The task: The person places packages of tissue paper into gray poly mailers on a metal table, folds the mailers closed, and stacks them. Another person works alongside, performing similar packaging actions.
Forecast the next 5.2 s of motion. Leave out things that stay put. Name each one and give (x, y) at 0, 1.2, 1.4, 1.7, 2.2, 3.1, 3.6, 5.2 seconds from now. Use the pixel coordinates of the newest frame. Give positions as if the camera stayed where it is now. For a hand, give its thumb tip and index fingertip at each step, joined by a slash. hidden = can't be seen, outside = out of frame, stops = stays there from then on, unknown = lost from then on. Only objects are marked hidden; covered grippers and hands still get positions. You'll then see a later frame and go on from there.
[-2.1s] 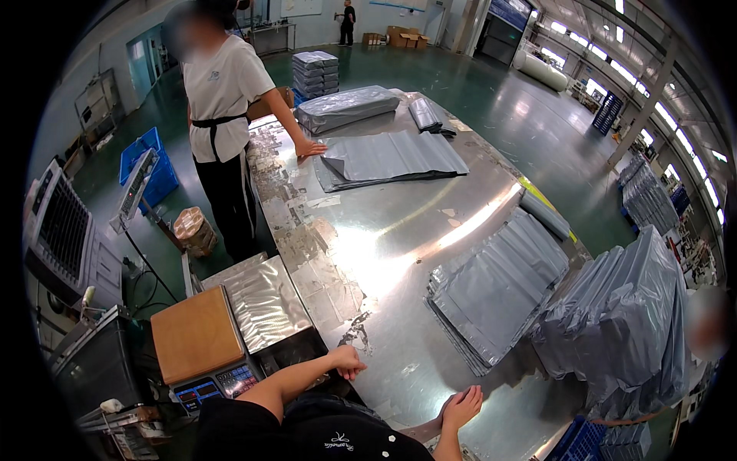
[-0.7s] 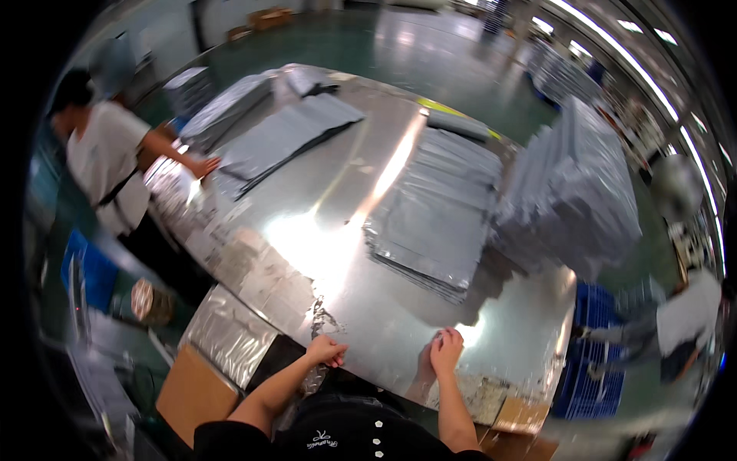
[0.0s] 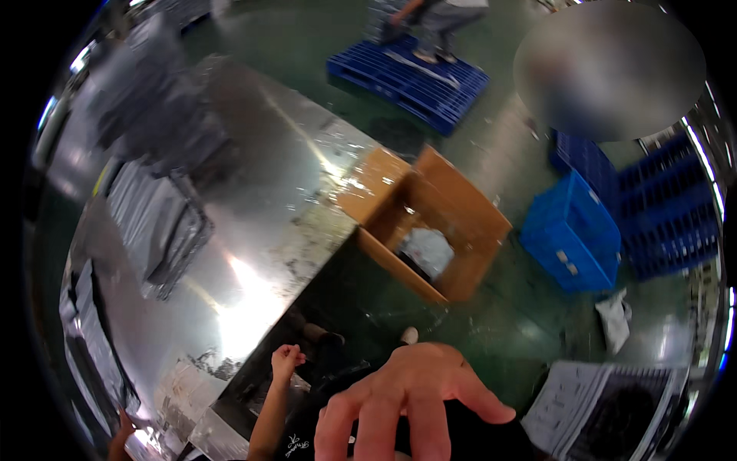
left hand: (296, 345)/(299, 350) (434, 340)/(429, 342) (420, 343)/(416, 346) (427, 311)/(426, 314) (549, 225)/(548, 229) (492, 121)/(492, 124) (474, 80)/(472, 83) outside
right hand: (509, 419)/outside (636, 388)/(651, 387) (637, 376)/(646, 389) (648, 336)/(656, 344) (665, 204)/(669, 192) (589, 42)/(585, 30) outside (258, 26)/(257, 27)

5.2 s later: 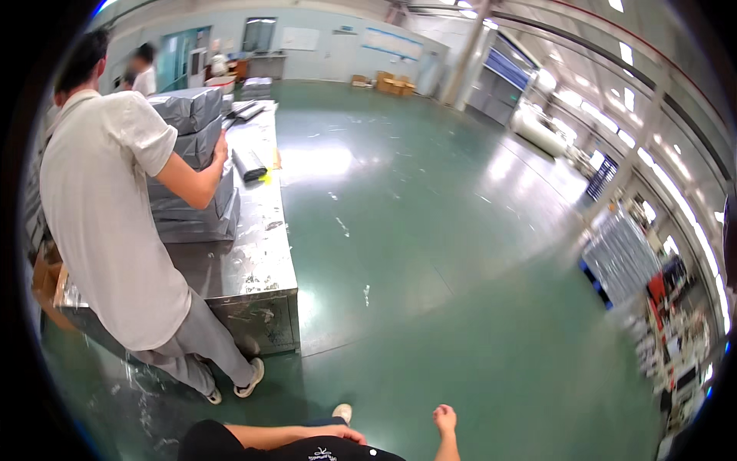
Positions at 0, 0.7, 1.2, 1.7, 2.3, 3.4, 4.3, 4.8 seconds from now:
left hand: (360, 450)/(366, 453) (362, 282)/(358, 293) (357, 226)/(358, 233) (341, 180)/(343, 185) (323, 156)/(326, 160) unknown
right hand: (437, 408)/(438, 406) (440, 317)/(442, 318) (392, 204)/(391, 204) (390, 198)/(392, 201) (332, 139)/(332, 139) (269, 115)/(270, 119) stops

